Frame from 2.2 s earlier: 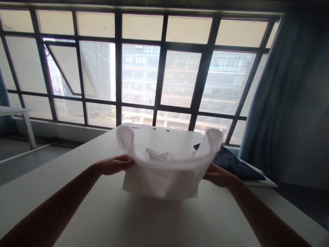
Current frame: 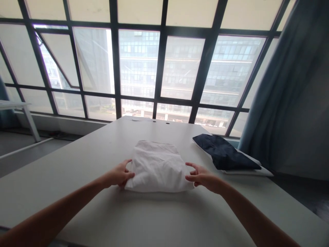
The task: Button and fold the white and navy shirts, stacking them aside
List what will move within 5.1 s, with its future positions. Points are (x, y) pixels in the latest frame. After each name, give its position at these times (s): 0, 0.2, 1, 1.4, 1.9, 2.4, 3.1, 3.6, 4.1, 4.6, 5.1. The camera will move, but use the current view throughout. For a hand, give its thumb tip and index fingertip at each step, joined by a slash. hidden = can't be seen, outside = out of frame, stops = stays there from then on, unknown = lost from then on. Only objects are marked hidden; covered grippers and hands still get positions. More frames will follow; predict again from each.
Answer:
white button-up shirt: (158, 168) (159, 156) (160, 162) (160, 159) (160, 174) (160, 171) (158, 174) (159, 174) (158, 161) (159, 156) (157, 167)
left hand: (137, 174)/(131, 160) (140, 159)/(136, 150) (144, 166)/(145, 163) (154, 170)/(154, 160) (148, 170)/(147, 172) (145, 142)/(142, 143) (156, 155)/(152, 147) (154, 156)/(153, 149) (154, 157)/(150, 150) (163, 166)/(162, 156) (169, 191)/(173, 181)
right hand: (185, 175)/(184, 163) (182, 165)/(185, 154) (184, 171)/(179, 157) (165, 167)/(168, 158) (171, 168)/(173, 167) (177, 147)/(179, 144) (158, 153)/(162, 147) (163, 153)/(167, 147) (162, 154)/(164, 149) (166, 161)/(168, 154) (158, 156)/(158, 151)

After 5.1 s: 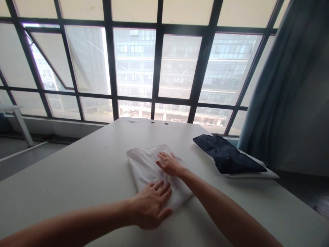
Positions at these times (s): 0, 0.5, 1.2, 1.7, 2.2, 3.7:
white button-up shirt: (157, 174) (163, 183) (172, 175) (209, 131) (230, 149) (216, 145)
left hand: (170, 204)/(174, 190) (143, 167)/(142, 157) (132, 159)/(131, 162) (133, 161)/(133, 160) (134, 160)/(133, 159) (157, 160)/(156, 153)
right hand: (157, 162)/(157, 155) (162, 152)/(165, 149) (183, 149)/(186, 152) (218, 109)/(223, 112) (192, 145)/(196, 142) (163, 161)/(165, 155)

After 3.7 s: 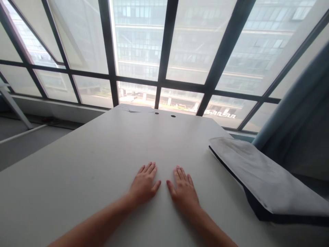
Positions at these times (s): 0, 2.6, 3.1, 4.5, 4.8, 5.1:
white button-up shirt: (260, 175) (140, 215) outside outside outside outside
left hand: (159, 180)/(159, 166) (112, 178)/(115, 177) (80, 242)/(110, 210) outside/(106, 243) outside (113, 207)/(117, 201)
right hand: (167, 181)/(171, 168) (174, 196)/(175, 197) (198, 214)/(194, 215) outside/(195, 239) (266, 193)/(302, 184) outside

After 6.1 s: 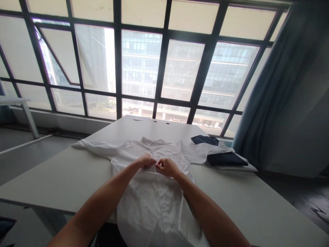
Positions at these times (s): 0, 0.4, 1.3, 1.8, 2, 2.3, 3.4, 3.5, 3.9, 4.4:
white button-up shirt: (156, 185) (155, 187) (155, 188) (155, 185) (155, 187) (159, 186) (162, 184) stops
left hand: (156, 163)/(152, 165) (159, 160)/(155, 166) (156, 158)/(157, 158) (151, 151)/(151, 153) (153, 152)/(152, 153) (160, 164)/(153, 169) (159, 162)/(159, 163) stops
right hand: (157, 165)/(158, 166) (157, 163)/(157, 165) (161, 160)/(159, 165) (159, 159)/(163, 164) (158, 173)/(161, 177) (162, 166)/(163, 169) (162, 162)/(163, 164) (162, 162)/(163, 164) (164, 160)/(163, 161) unknown

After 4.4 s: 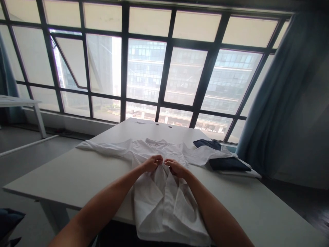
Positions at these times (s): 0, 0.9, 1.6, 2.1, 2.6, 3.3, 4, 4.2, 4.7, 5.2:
white button-up shirt: (163, 184) (164, 186) (165, 186) (162, 182) (161, 188) (160, 191) (160, 190) (163, 191) (162, 192) (161, 187)
left hand: (162, 164)/(161, 164) (162, 163)/(163, 165) (165, 164)/(164, 167) (153, 166)/(151, 166) (157, 161)/(154, 157) (153, 162)/(150, 164) (155, 152)/(156, 153) (163, 155)/(162, 157) (151, 164)/(153, 160) (156, 150)/(154, 155)

